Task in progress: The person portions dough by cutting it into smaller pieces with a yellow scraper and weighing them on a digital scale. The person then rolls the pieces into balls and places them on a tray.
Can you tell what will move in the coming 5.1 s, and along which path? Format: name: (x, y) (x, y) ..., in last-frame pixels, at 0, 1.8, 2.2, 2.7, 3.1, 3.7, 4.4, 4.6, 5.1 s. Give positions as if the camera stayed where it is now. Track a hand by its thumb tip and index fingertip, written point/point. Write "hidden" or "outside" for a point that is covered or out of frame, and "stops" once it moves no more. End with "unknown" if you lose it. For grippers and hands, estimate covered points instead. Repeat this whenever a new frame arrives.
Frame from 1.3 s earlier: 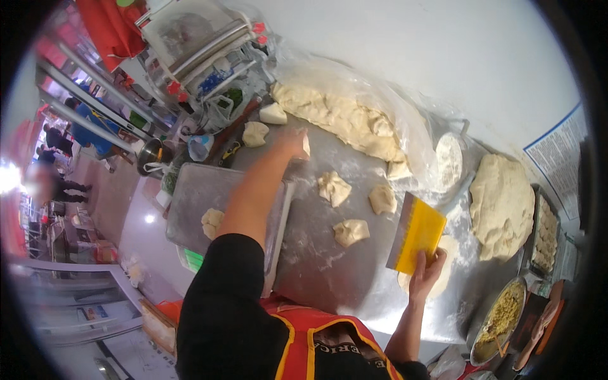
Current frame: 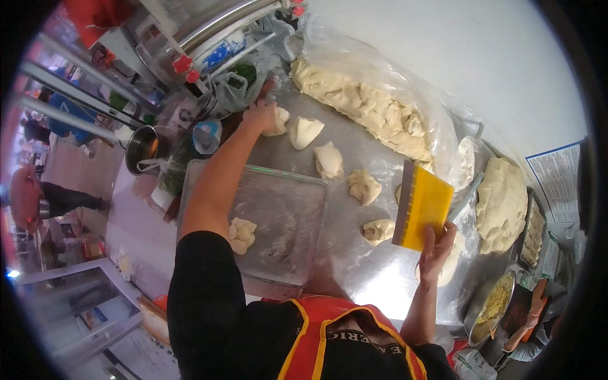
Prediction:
yellow dough scraper: (423, 207) (309, 71) (311, 91) (410, 173) (397, 214) (396, 241) (395, 247) (386, 247) (358, 252)
small lumpy dough piece: (241, 235) (241, 235) (241, 235) (241, 235) (241, 235) (241, 235) (235, 221) (198, 232) (217, 250)
oblong dough piece: hidden hidden (306, 104) (264, 211) (255, 236) (196, 303) (238, 332) stops
left hand: (280, 129)/(270, 103) (314, 83)/(308, 74) (306, 92)/(296, 77) (254, 183)/(264, 160) (257, 204)/(256, 180) (209, 209)/(228, 196) (244, 217)/(240, 196) (184, 220)/(199, 201) (211, 234)/(218, 220)
right hand: (431, 227)/(437, 222) (318, 83)/(312, 54) (324, 90)/(313, 67) (426, 180)/(437, 153) (414, 225)/(429, 197) (411, 259)/(434, 232) (412, 264)/(436, 238) (406, 264)/(430, 237) (378, 266)/(395, 240)

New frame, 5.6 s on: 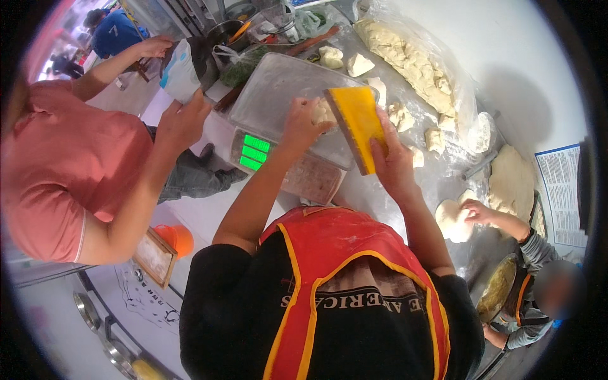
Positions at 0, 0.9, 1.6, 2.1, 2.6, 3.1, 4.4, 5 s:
yellow dough scraper: (358, 126) (354, 107) (371, 119) (372, 127) (350, 135) (332, 139) (431, 162) (466, 184)
small lumpy dough piece: (321, 111) (261, 126) (236, 109) (260, 108) (316, 127) (309, 135) (381, 176) (373, 173)
left hand: (325, 120)/(316, 101) (251, 121)/(259, 115) (213, 93)/(233, 91) (248, 88)/(258, 93) (323, 139)/(310, 129) (312, 136)/(305, 131) (377, 185)/(377, 182) (328, 125)/(324, 95)
right hand: (376, 143)/(382, 108) (372, 119)/(376, 82) (387, 128)/(396, 92) (391, 135)/(400, 101) (373, 149)/(368, 116) (362, 157)/(344, 130) (446, 177)/(460, 153) (475, 199)/(492, 186)

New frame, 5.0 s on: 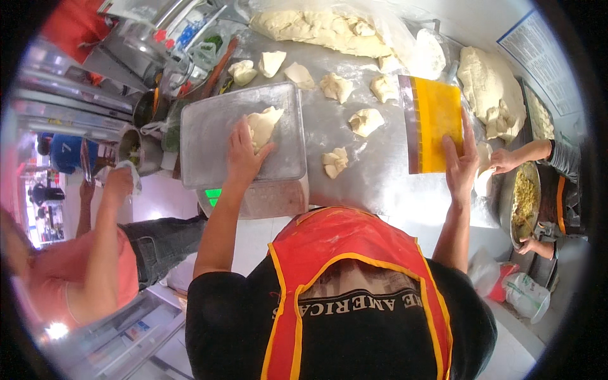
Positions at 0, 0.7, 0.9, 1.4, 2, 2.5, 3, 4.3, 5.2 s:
yellow dough scraper: (431, 124) (462, 118) (416, 65) (275, 15) (260, 26) (402, 32) (436, 127) (453, 163) (375, 120)
oblong dough piece: (262, 126) (394, 167) stops
folded dough lump: hidden hidden hidden hidden hidden (286, 65) (337, 161) (370, 160) (249, 135)
left hand: (267, 141)/(247, 118) (391, 155)/(389, 142) (348, 82)/(342, 78) (285, 42)/(267, 44) (280, 41)/(272, 43) (289, 76)/(278, 54) (340, 157)/(325, 144) (371, 167)/(369, 145) (208, 164)/(200, 154)
right hand: (449, 136)/(462, 111) (475, 130)/(480, 120) (432, 79)/(436, 68) (293, 20)/(277, 5) (282, 30)/(263, 17) (414, 39)/(419, 16) (449, 139)/(462, 115) (464, 179)/(484, 156) (397, 135)/(404, 95)

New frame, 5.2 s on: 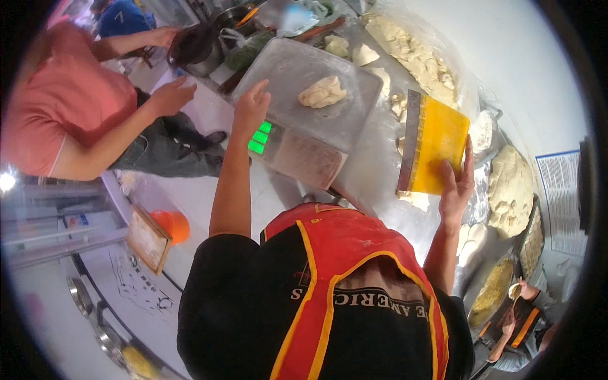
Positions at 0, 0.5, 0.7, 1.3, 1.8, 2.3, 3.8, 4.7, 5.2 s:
yellow dough scraper: (434, 144) (352, 113) (336, 104) (453, 150) (459, 166) (481, 54) (429, 50) stops
folded dough lump: (322, 92) (322, 92) (322, 92) (362, 91) (386, 159) (397, 150) (387, 163) (385, 151) (385, 151)
left hand: (268, 94)/(265, 82) (275, 102)/(271, 91) (308, 110)/(297, 91) (366, 100)/(364, 85) (379, 167)/(386, 147) (350, 149)/(350, 123) (382, 159)/(380, 151) (418, 132)/(422, 150) (407, 133)/(416, 148)
right hand: (447, 163)/(465, 139) (371, 127)/(370, 89) (355, 120)/(349, 83) (463, 162)/(482, 143) (469, 175)/(481, 166) (485, 67)/(489, 52) (428, 197)/(440, 184) (422, 144)/(418, 144) (426, 159)/(418, 158)

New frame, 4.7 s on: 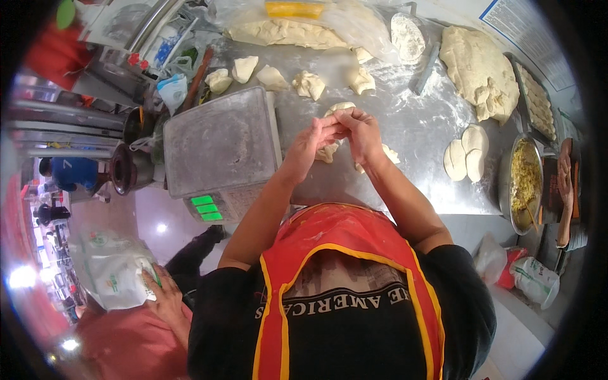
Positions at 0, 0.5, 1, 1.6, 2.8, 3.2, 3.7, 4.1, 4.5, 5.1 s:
digital scale with steel pan: (222, 152) (222, 152) (222, 152) (222, 152) (222, 152) (238, 156) (295, 231) (409, 357) outside outside
left hand: (314, 116)/(341, 120) (312, 119)/(340, 117) (362, 131)/(364, 129) (354, 135)/(355, 139) (178, 204)/(183, 202) (192, 171)/(202, 167) (263, 202)/(274, 192) (396, 332)/(398, 312) (432, 367)/(431, 354) outside
right hand: (338, 113)/(335, 116) (356, 121)/(348, 126) (364, 129)/(357, 124) (386, 126)/(389, 117) (319, 162)/(318, 149) (292, 167)/(289, 160) (339, 273)/(343, 254) (364, 379)/(371, 362) outside outside

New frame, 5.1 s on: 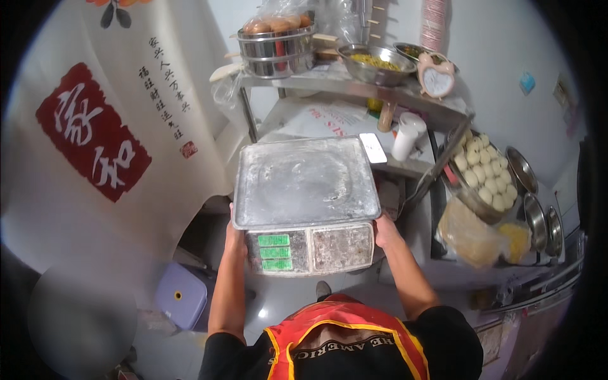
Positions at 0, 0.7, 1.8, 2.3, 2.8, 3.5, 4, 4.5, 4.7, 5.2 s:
digital scale with steel pan: (306, 201) (314, 139) (359, 140) hidden hidden hidden hidden hidden hidden hidden
left hand: (233, 201)/(250, 205) (268, 126)/(277, 132) (422, 223)/(431, 201) (487, 355)/(498, 348) unknown
right hand: (366, 207)/(359, 208) (359, 150)/(355, 151) (386, 351)/(410, 351) outside outside outside unknown

